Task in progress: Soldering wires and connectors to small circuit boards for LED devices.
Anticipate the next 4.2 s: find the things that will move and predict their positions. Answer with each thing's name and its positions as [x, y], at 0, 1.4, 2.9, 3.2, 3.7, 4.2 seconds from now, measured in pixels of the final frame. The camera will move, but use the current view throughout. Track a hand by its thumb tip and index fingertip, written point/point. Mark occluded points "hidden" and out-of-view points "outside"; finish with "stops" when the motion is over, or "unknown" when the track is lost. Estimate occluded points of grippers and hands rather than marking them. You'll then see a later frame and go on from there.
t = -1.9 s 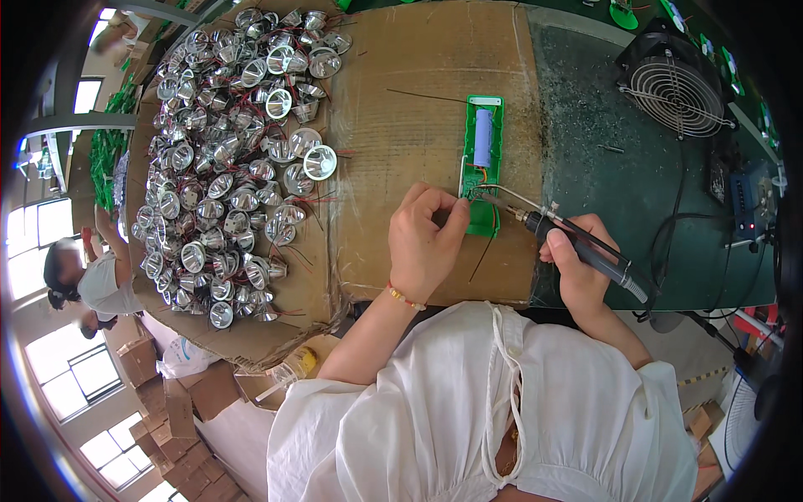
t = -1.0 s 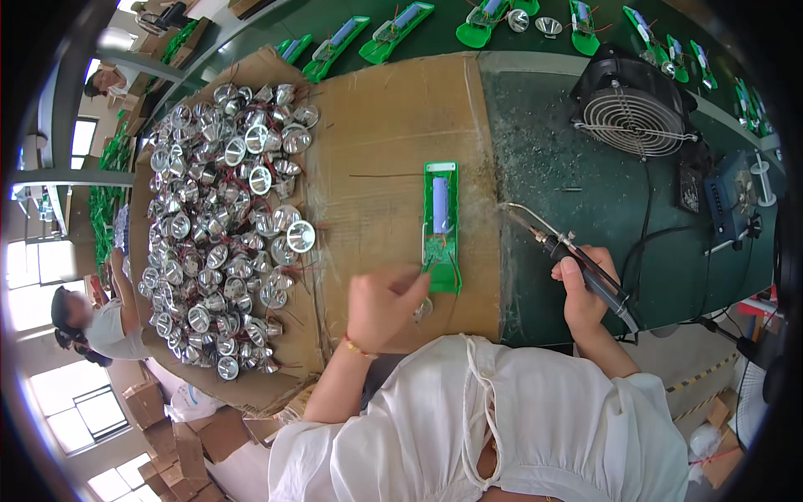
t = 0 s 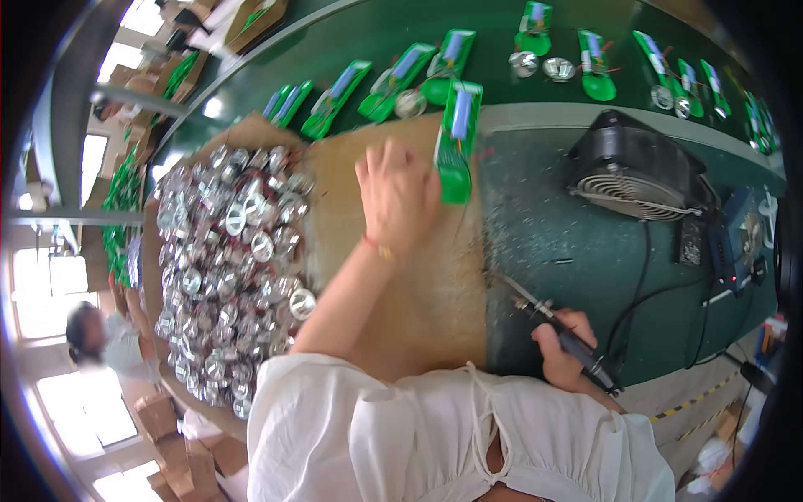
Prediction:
soldering iron with solder feeder: [565, 336] [532, 357] [530, 355] [520, 346] [519, 343] [527, 345]
green housing with battery and board: [457, 141] [437, 279] stops
left hand: [434, 174]/[426, 175] [434, 322]/[430, 323] [423, 310]/[415, 316] stops
right hand: [540, 326]/[549, 317] [510, 354]/[521, 343] [507, 344]/[516, 335] [495, 338]/[504, 331] [497, 336]/[505, 330] [503, 336]/[510, 329]

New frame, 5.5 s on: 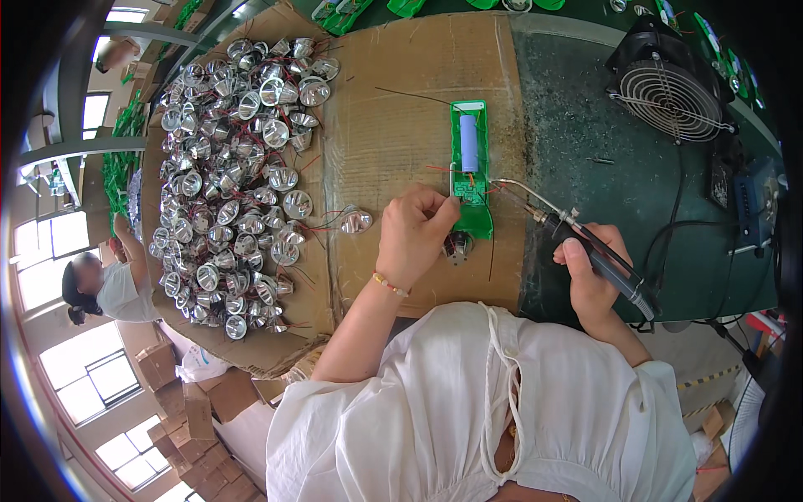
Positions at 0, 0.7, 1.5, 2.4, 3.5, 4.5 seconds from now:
soldering iron with solder feeder: [587, 252] [605, 247] [600, 244] [619, 226] [573, 265] [576, 260]
green housing with battery and board: [470, 168] [457, 167] outside outside outside hidden
silver LED reflector with wires: [458, 246] [449, 250] [555, 2] stops
silver LED reflector with wires: [356, 222] [356, 222] hidden [349, 220] [448, 261] hidden
left hand: [452, 202]/[443, 216] [448, 205]/[439, 208] outside [344, 228]/[340, 242] [467, 222]/[456, 222] [470, 224]/[457, 229]
right hand: [566, 238]/[573, 231] [589, 232]/[597, 228] [572, 226]/[583, 221] [601, 211]/[605, 207] [548, 255]/[558, 248] [552, 248]/[562, 241]

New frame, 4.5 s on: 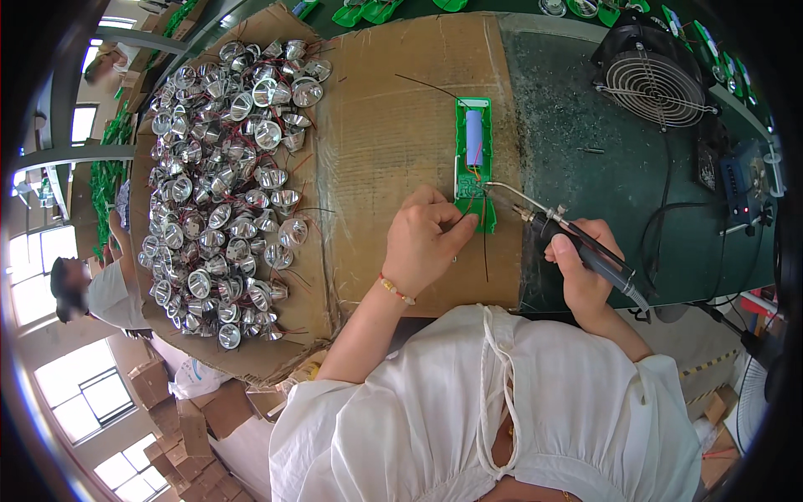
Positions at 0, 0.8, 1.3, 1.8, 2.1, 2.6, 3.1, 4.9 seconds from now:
soldering iron with solder feeder: [577, 247] [613, 245] [585, 253] [578, 239] [573, 238] [581, 242] [588, 246] [611, 242]
left hand: [470, 218]/[456, 223] [467, 219]/[455, 228] [452, 221]/[448, 223] [465, 203]/[451, 216] [463, 202]/[450, 214] [463, 201]/[450, 212] [466, 204]/[460, 203] [467, 206]/[456, 212]
right hand: [553, 236]/[562, 229] [590, 224]/[600, 212] [563, 242]/[571, 232] [545, 225]/[552, 220] [544, 224]/[551, 222] [554, 226]/[559, 220] [560, 230]/[566, 223] [589, 228]/[594, 220]

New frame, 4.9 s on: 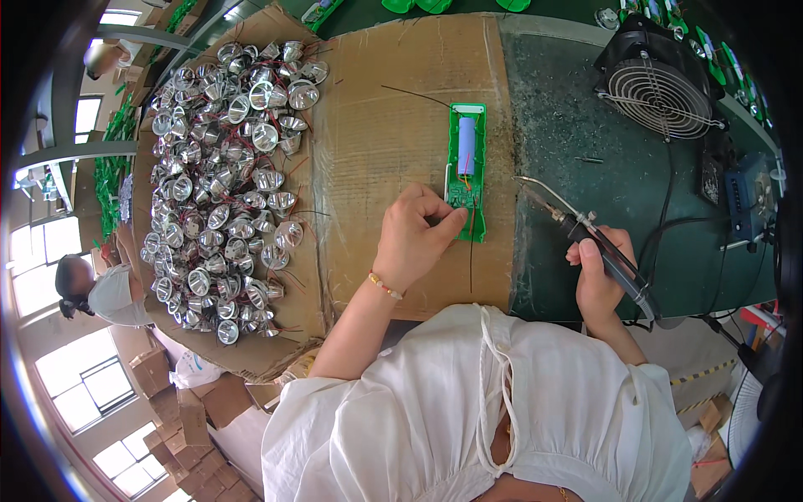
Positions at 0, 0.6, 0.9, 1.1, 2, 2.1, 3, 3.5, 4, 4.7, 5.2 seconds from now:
soldering iron with solder feeder: [605, 255] [611, 240] [609, 247] [604, 249] [615, 225] [617, 235] [551, 243] [574, 249] [576, 253] [553, 235] [570, 243]
green housing with battery and board: [465, 172] [479, 136] [581, 0] outside stops
green housing with battery and board: [514, 4] [514, 4] [514, 4] [514, 4] [514, 4] [514, 4] [514, 4] [514, 4] [465, 156] stops
silver LED reflector with wires: hidden [454, 230] [558, 34] [577, 10] stops
silver LED reflector with wires: hidden hidden hidden hidden [268, 133] [279, 133] hidden hidden hidden [426, 246] [426, 245]
left hand: [461, 212]/[450, 218] [447, 189]/[447, 193] [535, 10]/[528, 13] outside [281, 119]/[272, 126] [274, 112]/[273, 116] [449, 205]/[443, 205] [449, 202]/[439, 205] [445, 231]/[444, 219] [444, 192]/[433, 199] [444, 192]/[434, 201]
right hand: [583, 240]/[589, 231] [594, 229]/[601, 223] [580, 229]/[589, 221] [578, 233]/[587, 224] [607, 216]/[608, 212] [606, 222]/[607, 217] [527, 236]/[537, 227] [549, 235]/[560, 227] [551, 239]/[561, 232] [522, 223]/[532, 217] [546, 229]/[555, 221]

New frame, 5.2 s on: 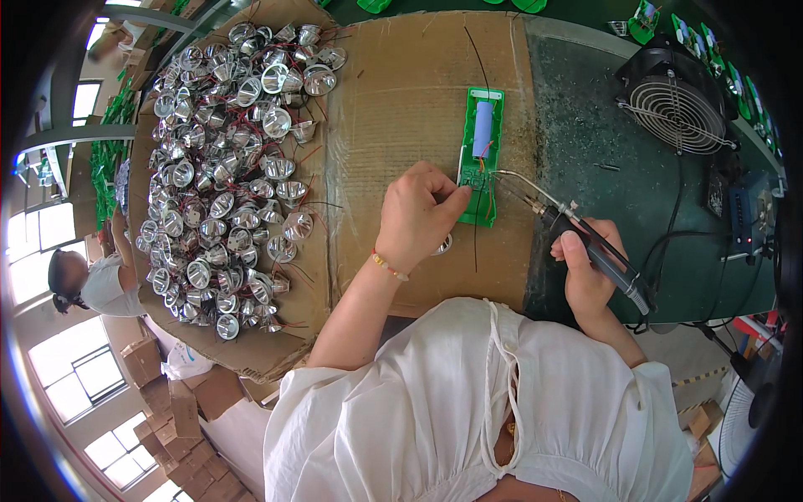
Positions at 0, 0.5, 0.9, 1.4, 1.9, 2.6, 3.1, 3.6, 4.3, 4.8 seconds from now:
soldering iron with solder feeder: [587, 248] [570, 240] [585, 244] [612, 239] [608, 238] [614, 234] [626, 227] [617, 243] [586, 258] [597, 261]
green housing with battery and board: [481, 156] [481, 156] [481, 156] [482, 156] outside outside stops
green housing with battery and board: outside outside outside outside outside [484, 69] [490, 160] stops
green housing with battery and board: outside outside outside outside outside [444, 49] [417, 114] stops
silver LED reflector with wires: [443, 243] [445, 245] [446, 244] [454, 238] [446, 12] outside stops
left hand: [463, 190]/[451, 199] [465, 192]/[452, 200] [466, 190]/[452, 199] [458, 196]/[446, 198] outside [450, 100]/[443, 95] [323, 162]/[316, 163] [315, 155]/[311, 153] [473, 204]/[468, 207] [475, 199]/[464, 204]
right hand: [565, 234]/[573, 225] [547, 230]/[555, 225] [559, 230]/[567, 220] [594, 230]/[602, 223] [585, 222]/[595, 215] [593, 222]/[600, 216] [609, 208]/[610, 202] [605, 232]/[610, 224] [561, 245]/[570, 236] [575, 245]/[583, 237]

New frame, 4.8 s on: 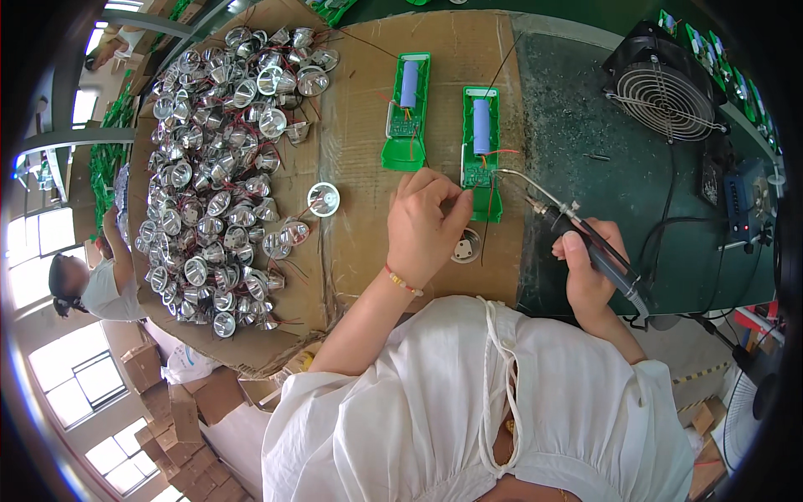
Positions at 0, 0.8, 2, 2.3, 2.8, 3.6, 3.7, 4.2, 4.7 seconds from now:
soldering iron with solder feeder: [590, 248] [596, 252] [580, 242] [589, 248] [621, 227] [609, 220] [608, 217] [623, 219] [601, 249]
green housing with battery and board: [481, 153] [467, 160] [477, 161] [479, 160] [495, 140] outside stops
green housing with battery and board: [406, 112] [406, 112] [406, 112] [406, 112] [406, 112] [407, 103] [426, 118] [446, 155] [446, 155]
silver LED reflector with wires: [465, 245] [444, 247] hidden hidden [476, 226] [552, 18] stops
silver LED reflector with wires: [324, 200] [324, 200] [324, 200] [324, 200] [324, 200] [324, 200] [324, 200] [344, 203] [366, 206]
left hand: [466, 192]/[456, 197] [433, 220]/[428, 221] [454, 206]/[448, 211] [453, 206]/[446, 210] [467, 182]/[461, 189] [424, 134]/[407, 90] [437, 152]/[422, 108] [355, 181]/[350, 169] [369, 217]/[355, 213]
right hand: [566, 233]/[574, 226] [570, 238]/[577, 231] [555, 226]/[562, 222] [564, 231]/[570, 226] [609, 208]/[610, 208] [589, 202]/[593, 202] [590, 199]/[594, 199] [612, 205]/[610, 203] [585, 235]/[587, 229]

